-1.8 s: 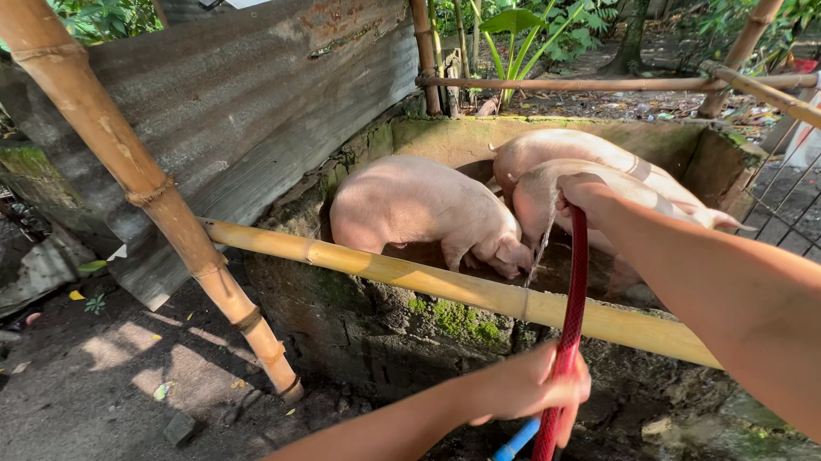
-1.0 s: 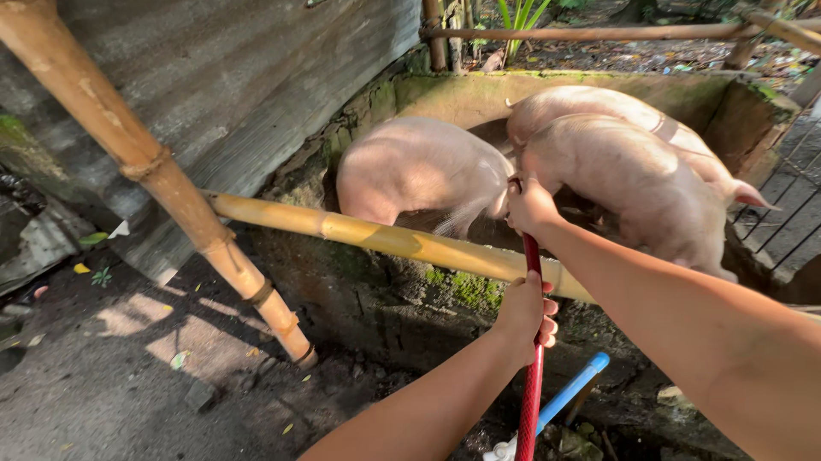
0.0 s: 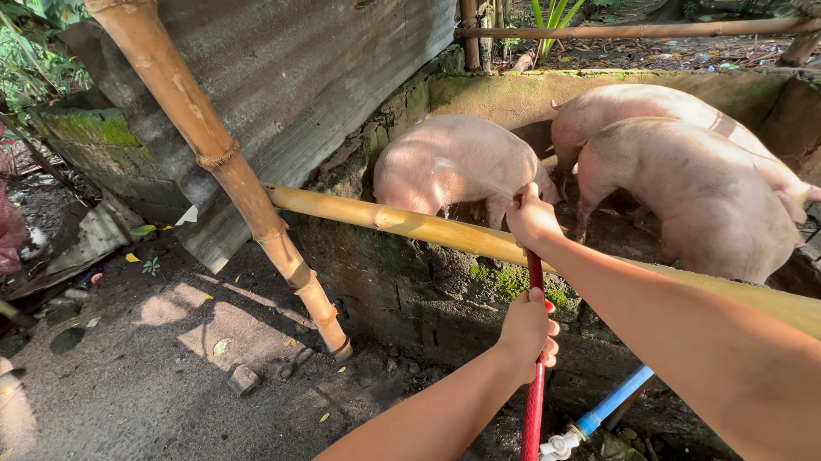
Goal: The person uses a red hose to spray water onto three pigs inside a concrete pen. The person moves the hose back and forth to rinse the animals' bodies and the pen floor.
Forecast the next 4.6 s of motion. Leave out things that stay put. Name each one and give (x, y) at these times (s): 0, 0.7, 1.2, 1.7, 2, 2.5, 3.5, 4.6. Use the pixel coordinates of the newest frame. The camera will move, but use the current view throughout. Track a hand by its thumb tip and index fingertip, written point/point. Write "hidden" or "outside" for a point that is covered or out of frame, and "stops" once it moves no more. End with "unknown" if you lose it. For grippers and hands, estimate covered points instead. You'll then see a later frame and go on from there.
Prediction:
red hose: (535, 273) (541, 278) (563, 274) (553, 270) (547, 274) (553, 269) (573, 263) (616, 323)
left hand: (533, 290)/(547, 310) (540, 294)/(554, 313) (566, 290)/(581, 309) (559, 289)/(573, 304) (551, 292)/(565, 306) (555, 286)/(569, 302) (577, 281)/(594, 299) (623, 348)/(643, 374)
right hand: (510, 202)/(518, 198) (519, 211)/(525, 207) (539, 214)/(538, 211) (526, 206)/(525, 201) (525, 208)/(526, 204) (532, 207)/(533, 201) (551, 194)/(552, 192) (584, 239)/(580, 234)

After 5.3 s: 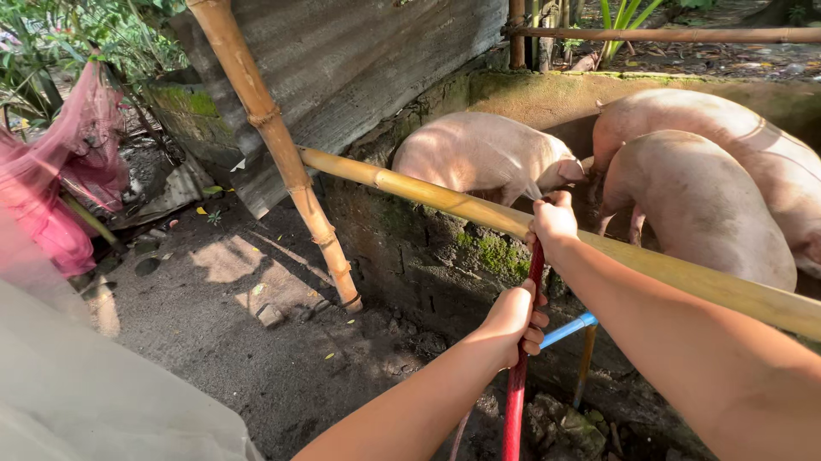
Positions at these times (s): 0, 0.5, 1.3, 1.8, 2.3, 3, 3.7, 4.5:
red hose: (536, 266) (571, 264) (585, 246) (577, 235) (575, 231) (574, 226) (578, 218) (565, 216)
left hand: (527, 283)/(538, 304) (565, 278)/(574, 299) (581, 258)/(594, 278) (574, 250)/(585, 264) (570, 245)/(581, 260) (571, 237)/(581, 253) (573, 227)/(583, 244) (565, 229)/(573, 241)
right hand: (538, 205)/(544, 199) (580, 204)/(586, 200) (579, 187)/(585, 186) (569, 177)/(573, 175) (572, 180)/(577, 179) (570, 172)/(575, 172) (574, 170)/(580, 167) (552, 175)/(554, 168)

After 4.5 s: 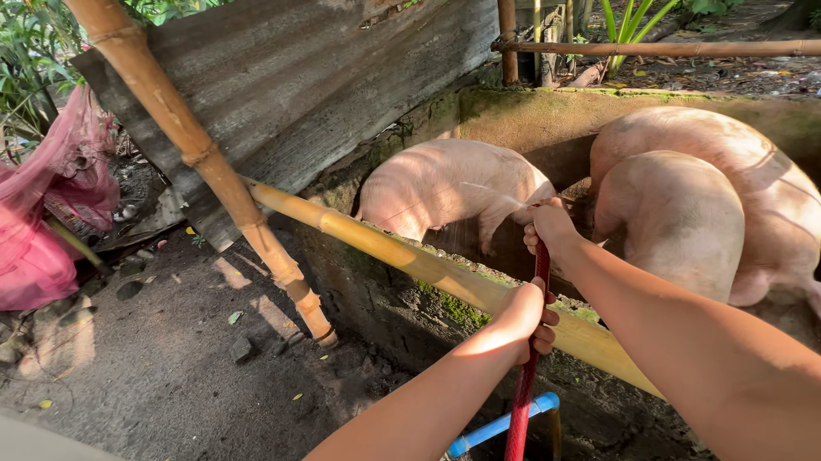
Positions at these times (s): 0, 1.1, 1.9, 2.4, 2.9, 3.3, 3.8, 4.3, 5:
red hose: (543, 266) (524, 271) (494, 265) (506, 261) (509, 261) (565, 278) (583, 298) (585, 286) (628, 283)
left hand: (539, 285)/(547, 301) (524, 293)/(533, 308) (487, 282)/(498, 299) (498, 281)/(509, 298) (504, 283)/(512, 298) (540, 304)/(552, 351) (556, 325)/(546, 377) (565, 312)/(561, 364) (621, 316)/(623, 373)
right hand: (531, 215)/(534, 206) (501, 213)/(504, 220) (487, 203)/(489, 198) (496, 204)/(501, 198) (493, 200)/(496, 196) (575, 180)/(582, 177) (591, 208)/(590, 215) (583, 204)/(588, 198) (605, 193)/(611, 189)

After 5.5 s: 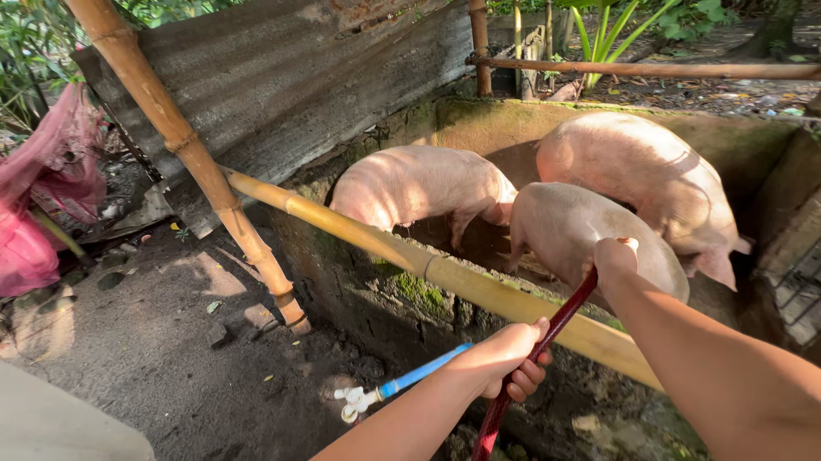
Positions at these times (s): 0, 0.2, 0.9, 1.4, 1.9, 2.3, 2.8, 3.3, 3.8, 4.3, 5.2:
red hose: (570, 309) (584, 332) (648, 424) (719, 438) (775, 457) outside outside outside hidden hidden outside
left hand: (543, 317)/(538, 358) (556, 343)/(550, 389) (612, 456)/outside outside outside outside outside outside unknown
right hand: (603, 249)/(611, 241) (625, 265)/(632, 259) (695, 309)/(704, 305) (722, 314)/(730, 309) (757, 325)/(760, 324) (780, 329)/(781, 322) outside outside outside outside outside

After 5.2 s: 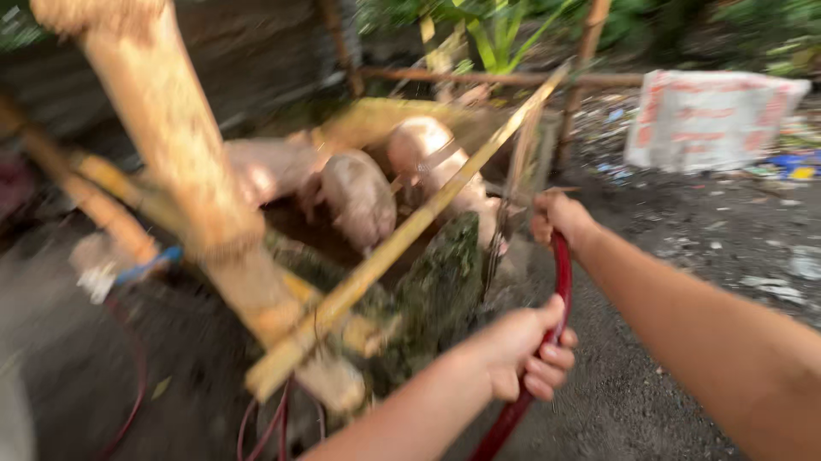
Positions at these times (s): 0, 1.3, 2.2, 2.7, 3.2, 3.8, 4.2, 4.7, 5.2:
red hose: (563, 279) (522, 213) (530, 179) (534, 183) (561, 196) (575, 180) (557, 172) (536, 190) (519, 202)
left hand: (558, 294)/(564, 339) (532, 219)/(546, 247) (563, 175)/(585, 192) (581, 172)/(593, 195) (626, 181)/(645, 205) (641, 164)/(665, 184) (611, 155)/(634, 171) (593, 169)/(614, 183) (565, 187)/(585, 203)
right hand: (536, 201)/(546, 214) (489, 162)/(493, 159) (469, 148)/(475, 150) (488, 155)/(490, 156) (492, 165)/(495, 168) (504, 153)/(498, 151) (494, 150)/(486, 145) (477, 171)/(471, 167) (467, 180)/(464, 177)

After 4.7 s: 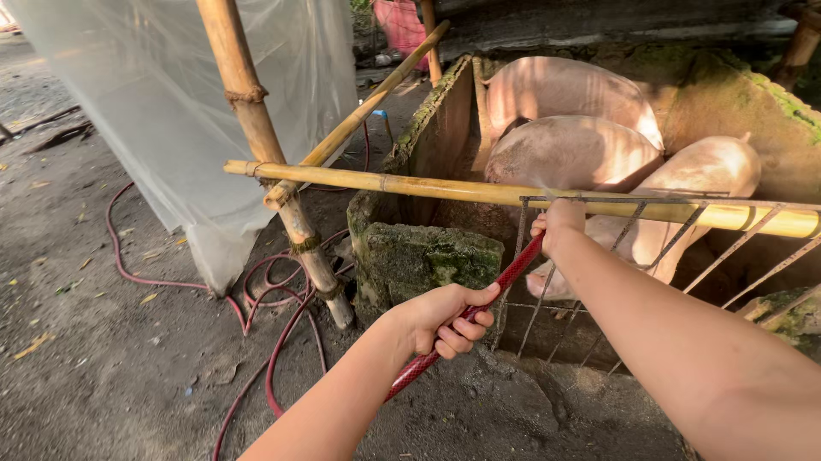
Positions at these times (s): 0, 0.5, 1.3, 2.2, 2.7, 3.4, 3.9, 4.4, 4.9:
red hose: (516, 268) (460, 248) (397, 242) (405, 234) (425, 236) (429, 236) (383, 250) (348, 258) (346, 238)
left hand: (497, 285)/(471, 316) (422, 252)/(390, 273) (348, 244)/(317, 262) (358, 237)/(328, 254) (380, 238)/(350, 256) (385, 239)/(356, 256) (335, 248)/(304, 259) (304, 254)/(272, 264) (297, 236)/(268, 251)
right hand: (559, 210)/(564, 201) (515, 202)/(521, 198) (465, 201)/(478, 194) (473, 192)/(478, 187) (495, 194)/(501, 189) (493, 192)/(500, 186) (452, 214)/(457, 210) (419, 223)/(424, 221) (417, 195)/(425, 194)

